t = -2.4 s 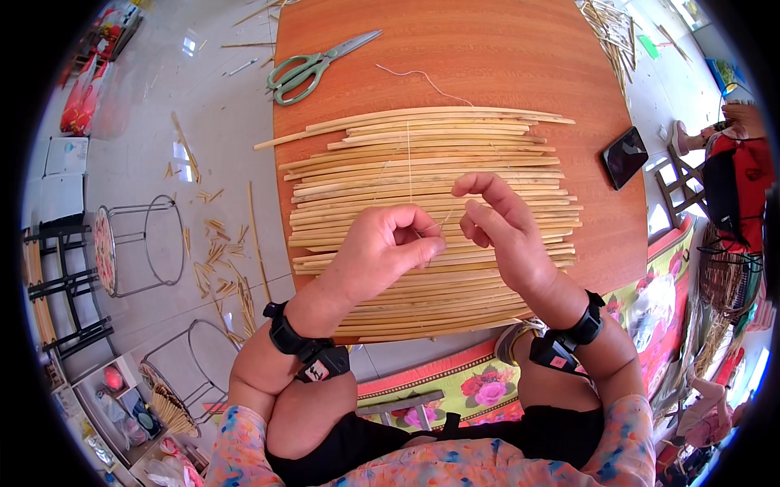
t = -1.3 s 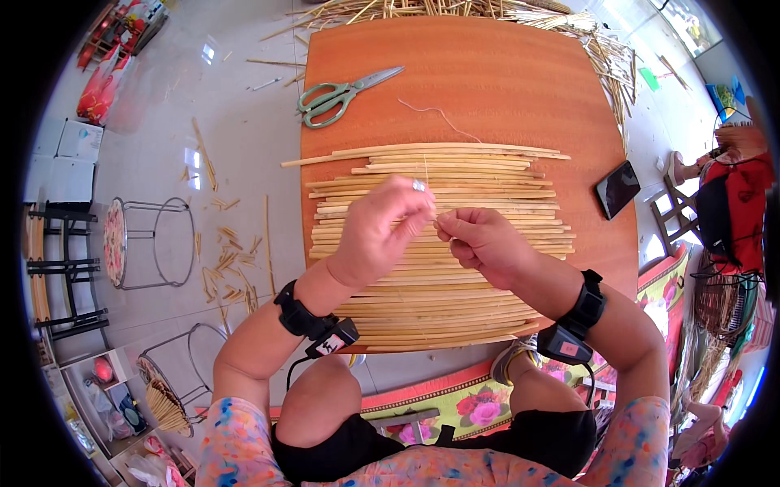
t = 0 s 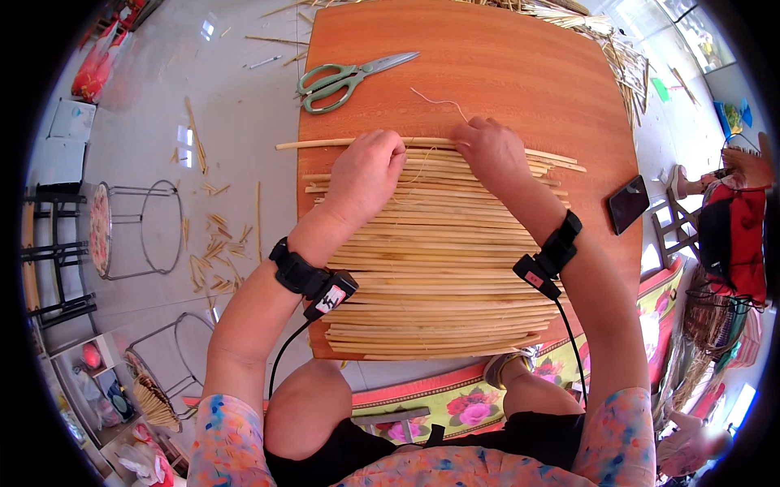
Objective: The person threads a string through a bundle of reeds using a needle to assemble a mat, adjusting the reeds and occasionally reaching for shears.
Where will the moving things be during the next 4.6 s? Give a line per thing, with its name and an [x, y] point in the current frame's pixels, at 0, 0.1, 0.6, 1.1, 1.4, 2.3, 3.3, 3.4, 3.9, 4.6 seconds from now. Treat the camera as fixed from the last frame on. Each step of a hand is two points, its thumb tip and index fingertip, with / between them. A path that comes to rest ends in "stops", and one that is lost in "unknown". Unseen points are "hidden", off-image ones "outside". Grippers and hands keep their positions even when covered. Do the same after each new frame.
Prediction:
needle with white string: [408, 164] [407, 166] [418, 183] [417, 181] [417, 181] [418, 179] [418, 179] [417, 180] [423, 175] [423, 153]
left hand: [399, 156]/[394, 155] [403, 155]/[398, 154] [407, 150]/[407, 150] [405, 151]/[406, 147] [410, 149]/[411, 146] [412, 150]/[411, 147] [417, 149]/[414, 146] [417, 148]/[411, 145] [417, 150]/[408, 145] [424, 146]/[413, 144]
right hand: [458, 143]/[458, 139] [457, 145]/[457, 142] [461, 151]/[459, 144] [456, 156]/[457, 146] [462, 155]/[461, 144] [460, 159]/[460, 147] [453, 162]/[451, 144] [451, 161]/[452, 142] stops

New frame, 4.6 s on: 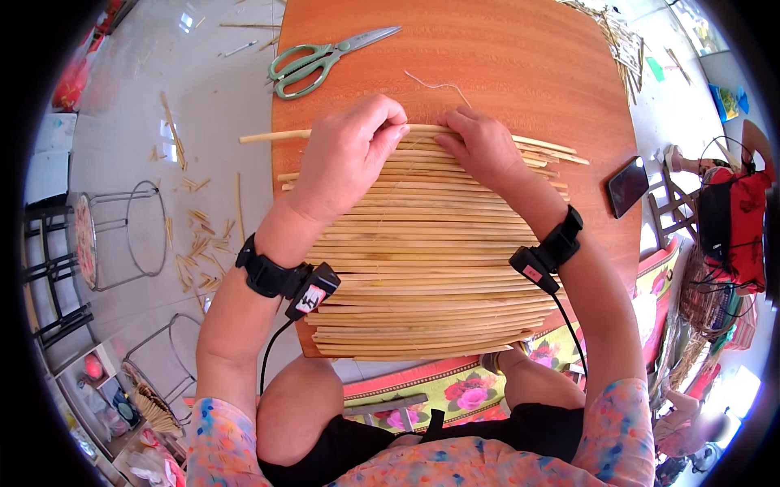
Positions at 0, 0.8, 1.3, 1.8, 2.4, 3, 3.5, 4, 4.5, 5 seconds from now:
left hand: [407, 128]/[395, 127] [407, 161]/[403, 152] [408, 163]/[409, 153] [408, 164]/[408, 155] [408, 159]/[408, 149] [407, 162]/[410, 149] [407, 166]/[411, 146] [405, 166]/[411, 146] [409, 164]/[406, 153] [407, 159]/[403, 157]

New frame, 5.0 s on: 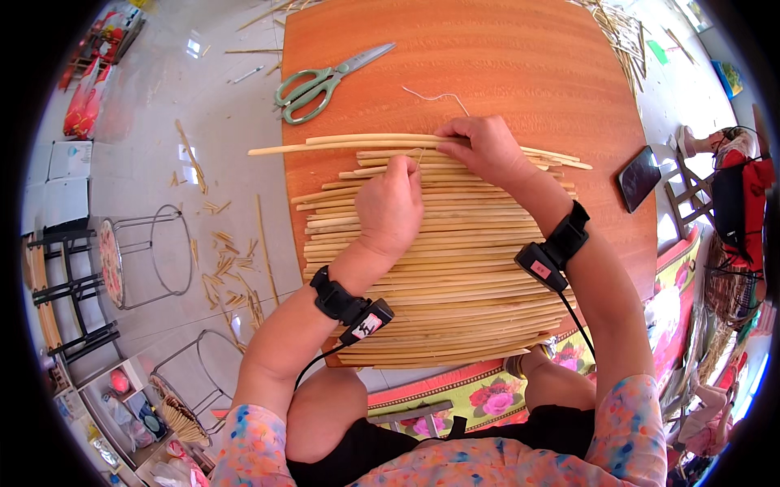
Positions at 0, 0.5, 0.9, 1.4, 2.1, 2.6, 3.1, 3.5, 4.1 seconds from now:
needle with white string: [419, 157] [418, 156] [418, 156] [420, 152] [422, 140] [424, 137] [418, 137] [423, 133] [430, 132]
long reed: [414, 144] [415, 144] [415, 142] [416, 141] [417, 146] [421, 147] [416, 149] [423, 151] [435, 153]
left hand: [415, 172]/[410, 170] [410, 169]/[403, 169] [409, 173]/[405, 176] [413, 166]/[408, 170] [410, 153]/[405, 157] [406, 156]/[402, 153] [391, 132]/[379, 131] [417, 135]/[411, 136] [425, 123]/[418, 130]
right hand: [440, 146]/[441, 133] [441, 145]/[441, 132] [437, 145]/[440, 135] [441, 144]/[441, 130] [436, 149]/[435, 135] stops

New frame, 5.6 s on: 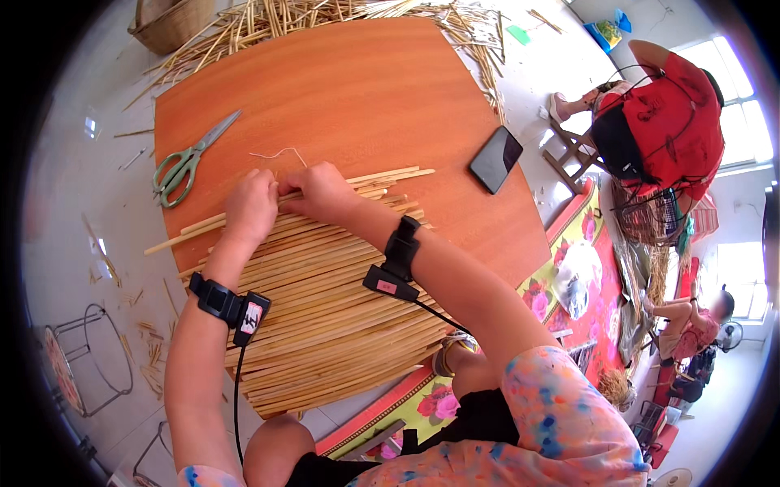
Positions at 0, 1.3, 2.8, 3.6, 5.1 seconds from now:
needle with white string: [277, 180] hidden [288, 191] stops
reed mat: [314, 290] [329, 304] [316, 296] stops

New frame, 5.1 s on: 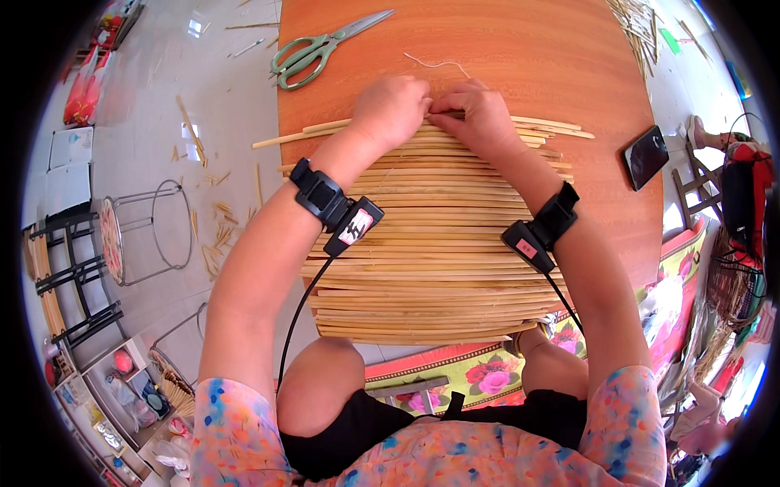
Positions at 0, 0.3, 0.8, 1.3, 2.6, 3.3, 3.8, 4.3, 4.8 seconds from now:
needle with white string: [429, 107] [437, 95] [413, 63] [404, 54] [386, 102] [388, 67] stops
long reed: [427, 124] [429, 126] [417, 130] [405, 130] [400, 126] stops
left hand: [426, 100]/[417, 101] [431, 73]/[421, 80] [416, 17]/[417, 36] outside [395, 118]/[400, 94] [406, 111]/[402, 105] [411, 108]/[406, 107] [410, 111]/[405, 107] [415, 99]/[403, 101]
right hand: [435, 117]/[434, 107] [437, 120]/[435, 111] [435, 127]/[433, 118] [436, 128]/[429, 119] [467, 188]/[463, 129] [424, 175]/[424, 117] [425, 181]/[421, 127] [425, 178]/[429, 141] [415, 194]/[437, 156]

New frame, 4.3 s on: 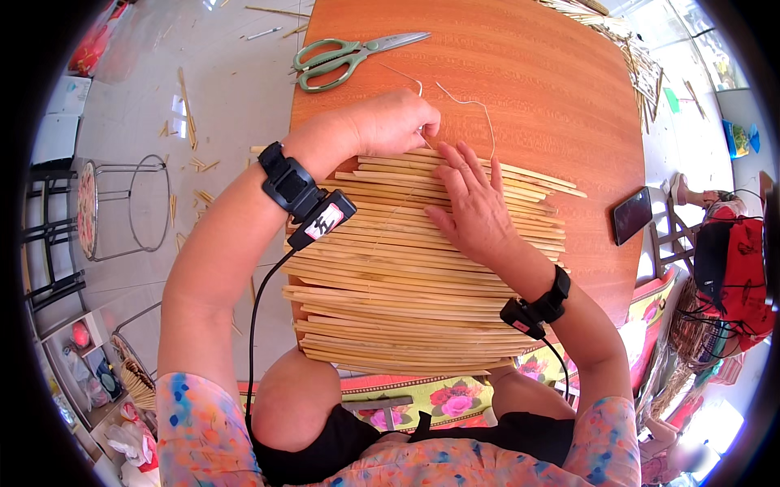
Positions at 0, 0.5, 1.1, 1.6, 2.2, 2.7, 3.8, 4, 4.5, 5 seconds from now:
needle with white string: [420, 89] [421, 91] [417, 104] [417, 104] [417, 104] [417, 104] [420, 86] [416, 89] [394, 78] [394, 78]
white string: [481, 105] [481, 105] [481, 105] [481, 105] [475, 106] [455, 96] [472, 115] stops
left hand: [426, 140]/[422, 135] [432, 128]/[421, 128] [426, 240]/[458, 173] [429, 239]/[451, 176] [489, 149]/[493, 141] [484, 148]/[479, 146] [420, 140]/[426, 131] [427, 134]/[418, 130] [440, 127]/[439, 123] [440, 123]/[439, 117]
right hand: [428, 208]/[438, 172] [416, 222]/[442, 188] [471, 240]/[486, 179] [463, 239]/[481, 180] [499, 192]/[506, 154] [488, 188]/[494, 154] [449, 187]/[454, 141] [436, 186]/[444, 141] [428, 190]/[446, 135] [430, 192]/[449, 139]

